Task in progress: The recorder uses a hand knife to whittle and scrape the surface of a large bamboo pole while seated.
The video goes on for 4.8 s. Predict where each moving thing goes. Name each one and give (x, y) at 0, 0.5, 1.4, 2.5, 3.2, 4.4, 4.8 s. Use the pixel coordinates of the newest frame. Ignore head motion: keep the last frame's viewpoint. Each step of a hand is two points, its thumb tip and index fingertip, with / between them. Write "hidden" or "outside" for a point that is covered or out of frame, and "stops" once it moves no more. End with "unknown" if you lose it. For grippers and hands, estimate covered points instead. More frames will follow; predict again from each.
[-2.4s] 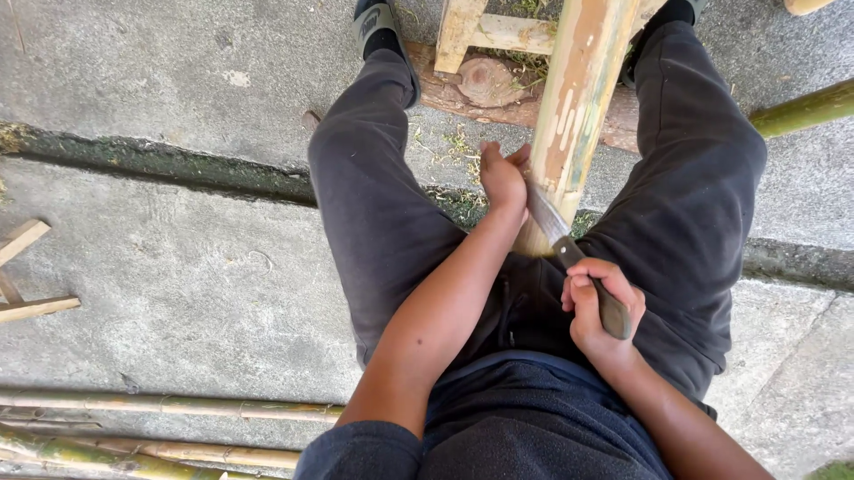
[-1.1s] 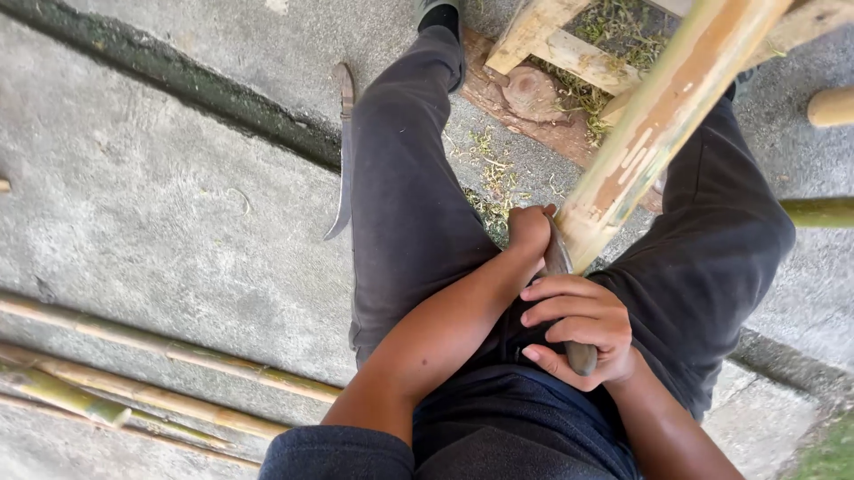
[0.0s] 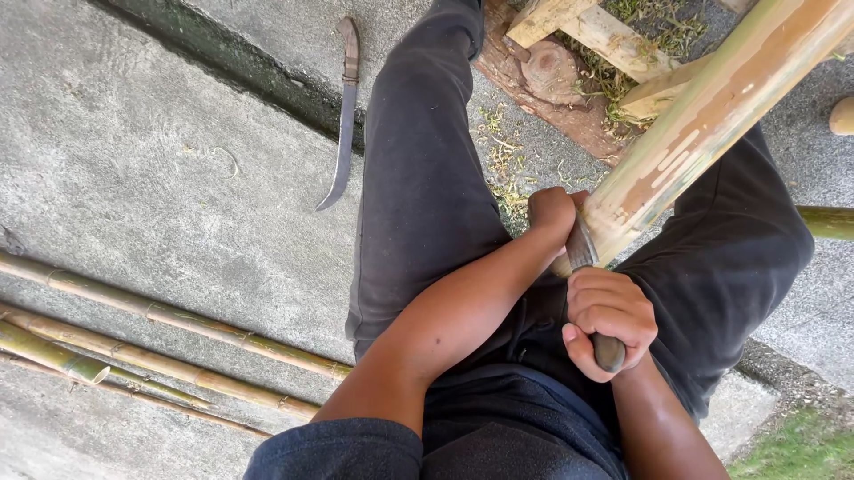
dark-handled knife: (586, 267) (583, 265) (581, 261) (594, 268) (593, 257) (590, 254) (605, 247)
left hand: (562, 194)/(582, 199) (568, 188)/(585, 195) (565, 185)/(570, 196) (537, 182)/(543, 179) (542, 171)/(552, 171) (544, 167)/(552, 165) (558, 134)/(568, 136)
right hand: (568, 322)/(591, 333) (563, 318)/(586, 326) (561, 322)/(585, 330) (615, 342)/(633, 348) (617, 326)/(639, 333) (620, 325)/(642, 334) (637, 321)/(651, 332)

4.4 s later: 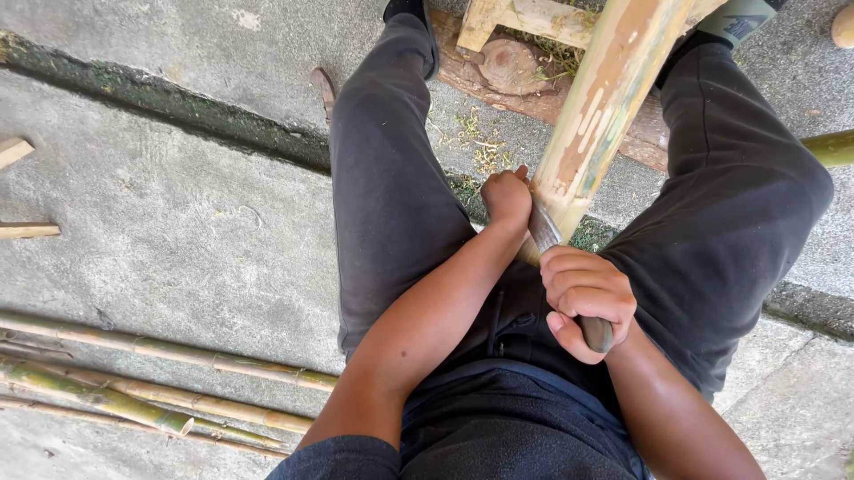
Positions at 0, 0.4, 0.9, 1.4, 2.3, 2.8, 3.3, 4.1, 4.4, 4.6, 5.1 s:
dark-handled knife: (552, 249) (558, 240) (573, 219) (559, 223) (813, 285) (588, 200) (576, 225) (586, 194) (594, 194) (586, 182) outside
large scraped bamboo pole: (621, 67) (621, 67) (621, 67) (621, 67) outside outside outside stops
left hand: (510, 175)/(519, 171) (511, 143)/(522, 142) (475, 157)/(457, 137) (487, 162)/(447, 139) (572, 232)/(519, 135) (562, 246)/(533, 161) (512, 182)/(505, 189) (500, 152)/(509, 169) (503, 151)/(510, 166) (499, 143)/(504, 157) (387, 196)/(350, 219)
right hand: (555, 313)/(575, 319) (557, 307)/(570, 315) (647, 275)/(655, 256) (580, 272)/(609, 249) (786, 319)/(742, 302) (586, 236)/(616, 236) (568, 259)/(611, 262) (739, 239)/(721, 233) (721, 232)/(708, 224) (704, 206)/(691, 200) (789, 258)/(786, 280)

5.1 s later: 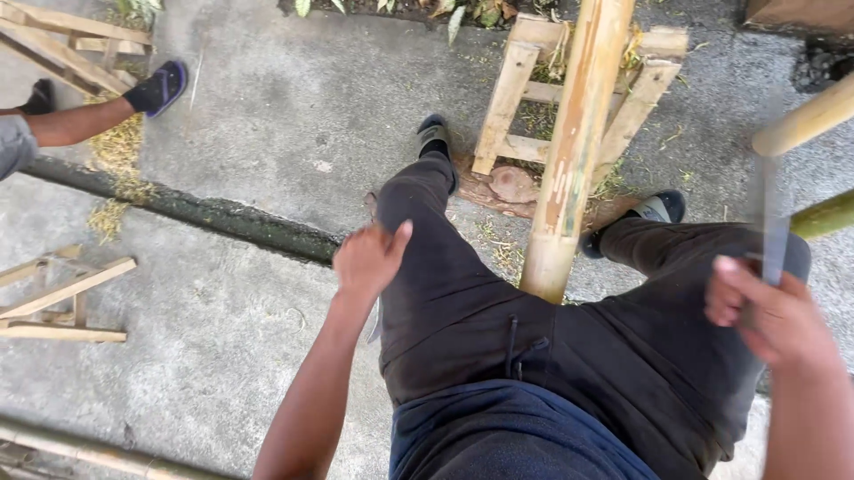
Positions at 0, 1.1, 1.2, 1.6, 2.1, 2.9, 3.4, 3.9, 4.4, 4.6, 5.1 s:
dark-handled knife: (773, 253) (754, 277) (694, 273) (581, 266) (570, 268) (573, 273) (577, 275) (577, 260) (578, 238) (579, 232) (578, 230)
left hand: (413, 226)/(385, 252) (424, 279)/(408, 289) (456, 257)/(439, 265) (545, 192)/(539, 190) (525, 208)/(525, 201) (526, 208)/(532, 197) (526, 209)/(535, 203) (522, 192)/(531, 184) (524, 170)/(532, 177) (525, 164)/(534, 171) (523, 164)/(535, 162)
right hand: (725, 263)/(735, 286) (755, 339)/(758, 348) (709, 328)/(733, 320) (603, 296)/(624, 280) (587, 294)/(626, 291) (585, 293)/(625, 296) (588, 296)/(627, 299) (587, 279)/(628, 282) (590, 257)/(629, 260) (590, 254)/(629, 260) (588, 249)/(629, 256)

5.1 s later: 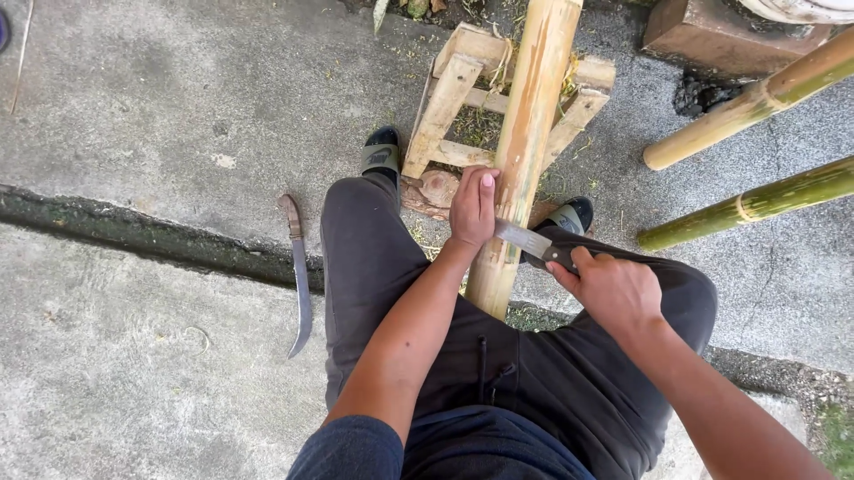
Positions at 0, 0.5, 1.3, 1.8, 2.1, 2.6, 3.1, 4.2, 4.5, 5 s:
dark-handled knife: (540, 247) (548, 223) (555, 169) (566, 135) (566, 113) (568, 80) (584, 56) (544, 295) (544, 279) (544, 276)
left hand: (486, 176)/(495, 172) (490, 149)/(501, 151) (504, 93)/(511, 106) (512, 59)/(514, 71) (512, 39)/(513, 55) (516, 4)/(516, 18) unknown
right hand: (551, 267)/(588, 273) (560, 244)/(596, 246) (568, 189)/(604, 193) (577, 150)/(614, 156) (578, 128)/(617, 134) (580, 93)/(619, 98) (604, 85)/(612, 120) (560, 323)/(597, 332) (553, 307)/(594, 310) (554, 298)/(597, 303)

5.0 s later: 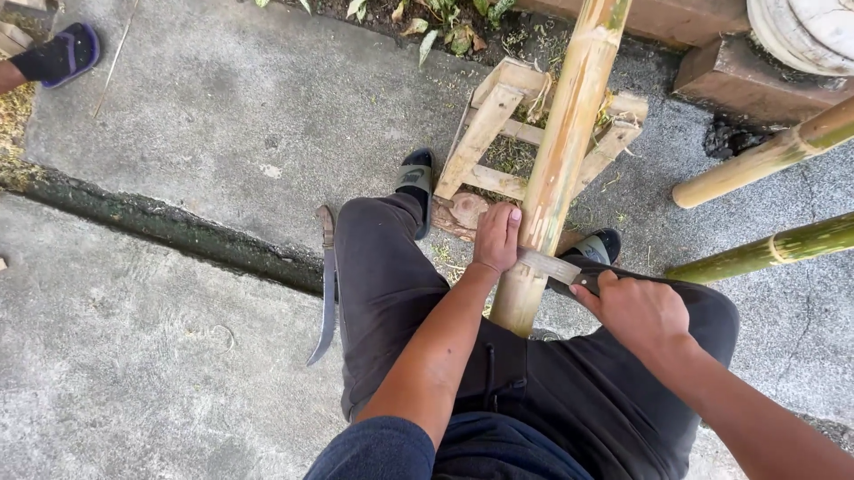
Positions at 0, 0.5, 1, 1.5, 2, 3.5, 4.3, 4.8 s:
dark-handled knife: (567, 273) (570, 251) (573, 229) (574, 216) (582, 180) (585, 179) (569, 159) (582, 175)
large scraped bamboo pole: (572, 113) (572, 113) (572, 113) (572, 113) (572, 113) (549, 139) (544, 132) (547, 111)
left hand: (516, 213)/(516, 214) (520, 190)/(519, 193) (521, 170)/(521, 174) (525, 158)/(524, 164) (533, 126)/(531, 127) (535, 125)/(542, 114) (522, 126)/(529, 111) (517, 110)/(523, 98)
right hand: (576, 291)/(617, 301) (580, 271)/(621, 280) (580, 247)/(623, 259) (584, 232)/(626, 241) (589, 197)/(631, 208) (623, 207)/(626, 183) (622, 175)/(622, 184) (643, 178)/(639, 202)

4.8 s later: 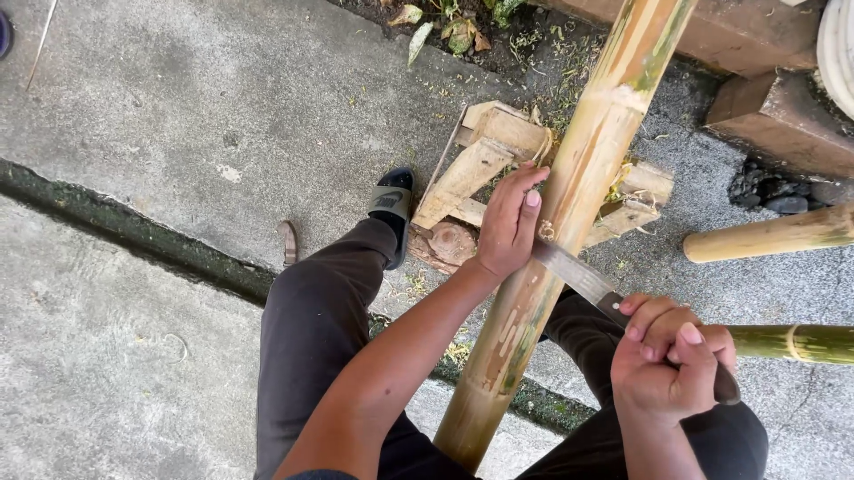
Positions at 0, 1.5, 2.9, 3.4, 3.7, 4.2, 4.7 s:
dark-handled knife: (607, 300) (627, 268) (626, 281) (622, 288) (630, 264) (632, 253) (636, 230)
large scraped bamboo pole: (576, 187) (602, 179) (604, 175) (599, 182) (599, 181) (601, 171) (594, 179)
left hand: (535, 193)/(546, 171) (568, 167)/(573, 146) (558, 184)/(560, 165) (554, 192)/(554, 174) (566, 163)/(566, 145) (567, 151)/(567, 133) (573, 131)/(574, 118)
right hand: (690, 337)/(677, 360) (713, 296)/(693, 328) (710, 305)/(692, 337) (702, 309)/(687, 340) (713, 291)/(693, 322) (716, 279)/(693, 310) (718, 250)/(699, 283)

